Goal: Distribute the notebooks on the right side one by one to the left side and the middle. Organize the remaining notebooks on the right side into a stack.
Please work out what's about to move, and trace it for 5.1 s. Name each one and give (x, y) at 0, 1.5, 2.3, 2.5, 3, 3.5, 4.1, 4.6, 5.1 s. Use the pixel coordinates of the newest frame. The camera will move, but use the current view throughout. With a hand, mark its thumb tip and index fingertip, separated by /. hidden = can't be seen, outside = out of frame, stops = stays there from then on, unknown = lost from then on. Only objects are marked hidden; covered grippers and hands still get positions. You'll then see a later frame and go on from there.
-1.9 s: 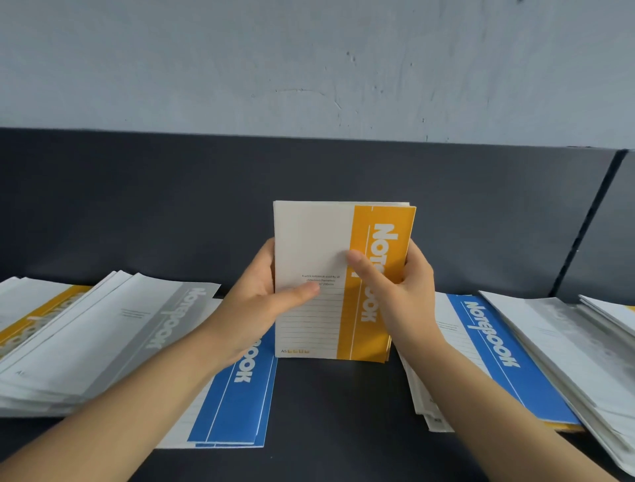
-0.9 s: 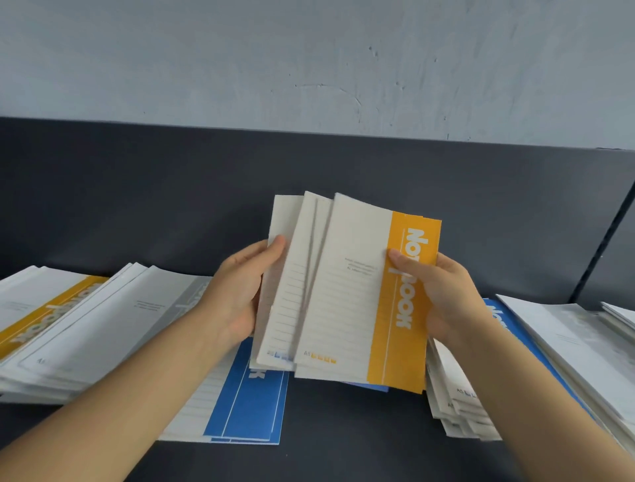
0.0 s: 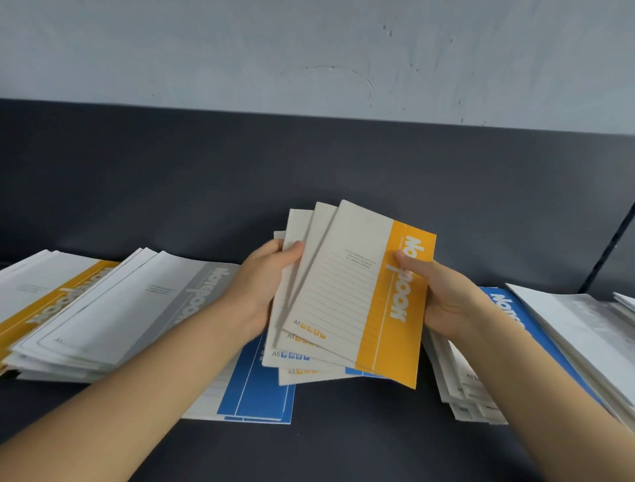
bunch of yellow-striped notebooks: (359, 293) (266, 302) outside (13, 257) (56, 307) (39, 297) stops
blue-striped notebook: (508, 313) (508, 313) (508, 313) (508, 313) (508, 313) (508, 313) (460, 318) (395, 301) (264, 324)
gray-striped notebook: hidden hidden hidden hidden hidden hidden hidden (391, 353) (367, 304)
blue-striped notebook: (298, 333) (252, 351) stops
left hand: (304, 246)/(313, 252) (131, 197)/(183, 238) outside outside outside/(19, 269) (167, 305)/(166, 276) (455, 330)/(430, 331) (371, 311)/(379, 299) (226, 330)/(238, 298)
right hand: (393, 257)/(388, 257) (269, 256)/(268, 267) outside outside (76, 278)/(109, 265) (229, 305)/(252, 293) (481, 340)/(478, 335) (442, 303)/(464, 277) (401, 277)/(394, 249)

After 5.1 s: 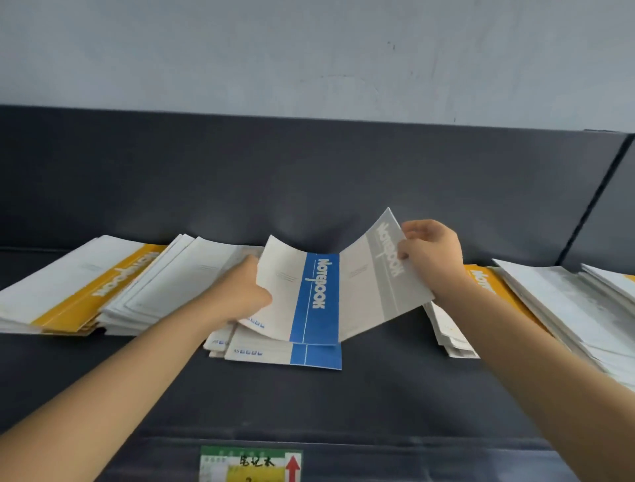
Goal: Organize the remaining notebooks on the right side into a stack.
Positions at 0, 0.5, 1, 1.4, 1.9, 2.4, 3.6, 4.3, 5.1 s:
blue-striped notebook: (293, 293) (298, 307) stops
gray-striped notebook: (377, 275) (338, 261) (246, 270) (203, 284) (197, 274) stops
bunch of yellow-striped notebooks: (486, 298) (486, 298) (486, 298) (486, 298) (486, 298) (449, 305) (429, 300) (428, 301) (436, 307)
left hand: (264, 297)/(270, 273) (282, 283)/(299, 281) (235, 263)/(230, 244) (188, 269)/(175, 248) (345, 282)/(317, 261) (449, 292)/(418, 265) (406, 297)/(406, 291) (415, 289)/(414, 283) (415, 296)/(414, 286)
right hand: (405, 251)/(400, 229) (374, 251)/(371, 227) (281, 264)/(272, 252) (221, 279)/(242, 248) (352, 271)/(364, 264) (452, 290)/(442, 290) (466, 269)/(469, 286) (477, 260)/(467, 278) (475, 258)/(466, 280)

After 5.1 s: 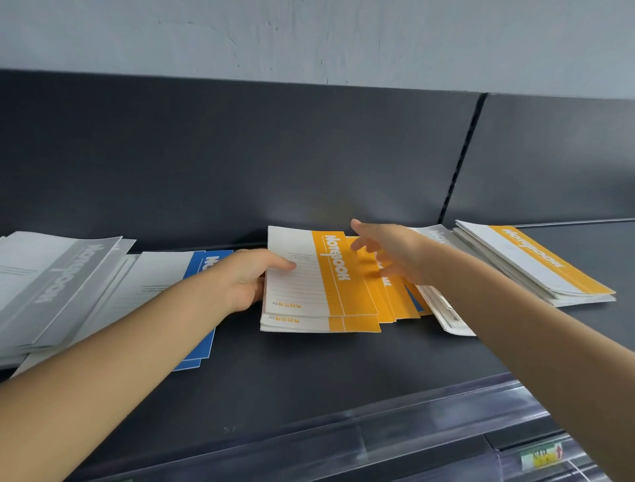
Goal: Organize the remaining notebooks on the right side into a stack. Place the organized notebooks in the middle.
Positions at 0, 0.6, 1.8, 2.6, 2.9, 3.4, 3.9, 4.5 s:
bunch of yellow-striped notebooks: (322, 280) (321, 281) (185, 215) (146, 260) (53, 276) outside outside outside
left hand: (293, 273)/(296, 262) (293, 275)/(297, 265) (140, 236)/(130, 201) (42, 236)/(36, 227) outside outside outside (151, 281)/(133, 257)
right hand: (348, 226)/(348, 249) (345, 227)/(344, 249) (139, 205)/(165, 183) (76, 233)/(105, 236) outside outside outside (186, 272)/(220, 264)

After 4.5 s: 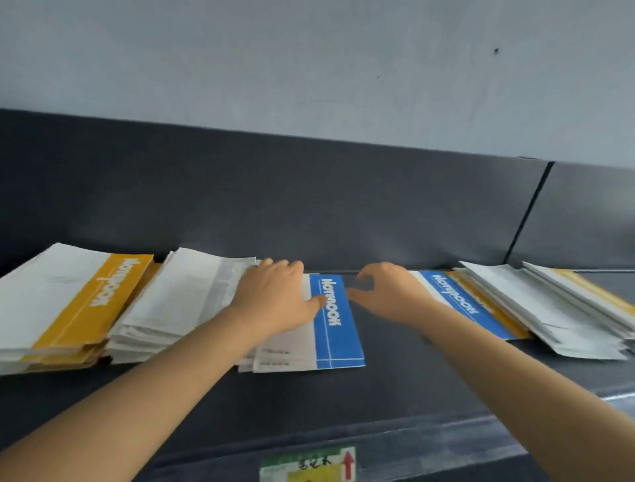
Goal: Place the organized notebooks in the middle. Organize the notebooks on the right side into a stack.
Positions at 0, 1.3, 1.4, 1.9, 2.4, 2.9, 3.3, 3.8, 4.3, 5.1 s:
blue-striped notebook: (456, 301) (327, 309) (328, 313) (314, 305) stops
bunch of yellow-striped notebooks: (491, 303) (491, 303) (491, 303) (477, 299) (417, 299) (346, 282) (208, 282) (71, 286) stops
left hand: (329, 292)/(301, 273) (311, 301)/(298, 273) (328, 296)/(312, 262) (358, 303)/(340, 277) (376, 293)/(377, 284) (318, 257)/(313, 260) (191, 249)/(192, 247) (52, 264)/(44, 258) (168, 251)/(148, 226) (497, 295)/(450, 276)
right hand: (347, 288)/(362, 284) (351, 295)/(355, 297) (355, 296)/(356, 296) (426, 304)/(449, 299) (404, 272)/(417, 289) (370, 257)/(371, 249) (227, 260)/(243, 247) (92, 284)/(125, 259) (181, 266)/(191, 246) (516, 302)/(518, 294)

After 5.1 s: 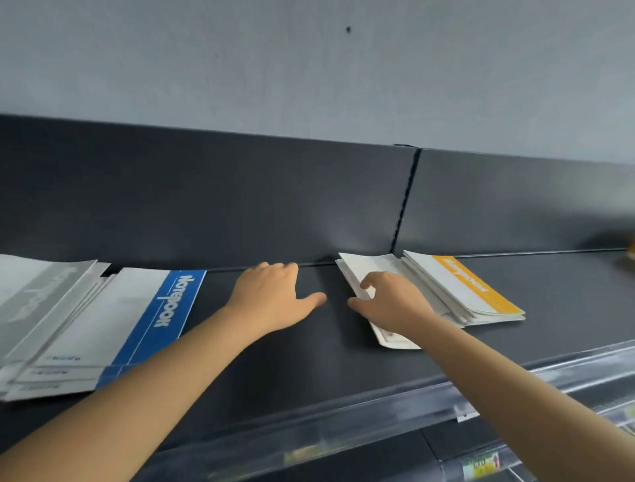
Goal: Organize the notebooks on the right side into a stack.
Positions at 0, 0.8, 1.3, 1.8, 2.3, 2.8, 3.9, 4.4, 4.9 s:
bunch of gray-striped notebooks: (382, 288) (384, 298) (370, 271) (347, 242) (340, 261) (268, 287) (8, 311) (35, 293) (35, 293)
left hand: (326, 291)/(294, 272) (377, 288)/(372, 279) (355, 263)/(363, 264) (360, 258)/(342, 225) (353, 256)/(344, 248) (246, 262)/(235, 258) outside (29, 281)/(28, 264) (300, 297)/(276, 282)
right hand: (351, 297)/(364, 288) (408, 287)/(410, 292) (397, 253)/(388, 266) (370, 257)/(379, 226) (351, 268)/(347, 255) (288, 269)/(286, 260) (28, 306)/(45, 297) (76, 284)/(114, 255) (330, 296)/(344, 286)

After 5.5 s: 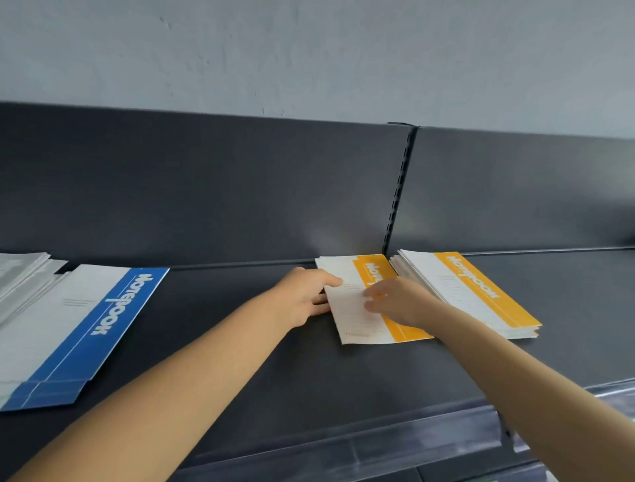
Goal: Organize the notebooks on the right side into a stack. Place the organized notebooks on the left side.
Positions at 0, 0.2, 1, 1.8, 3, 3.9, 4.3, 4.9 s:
bunch of yellow-striped notebooks: (369, 298) (354, 298) (351, 299) (347, 302) (254, 263) outside outside outside
yellow-striped notebooks: (468, 289) (468, 289) (468, 289) (462, 292) (258, 259) outside outside hidden
left hand: (340, 288)/(330, 276) (337, 292)/(331, 283) (335, 283)/(332, 277) (321, 287)/(324, 281) (254, 261)/(236, 235) outside outside outside
right hand: (366, 302)/(362, 294) (353, 307)/(348, 296) (368, 288)/(381, 296) (426, 288)/(421, 278) (261, 269)/(285, 246) outside outside outside

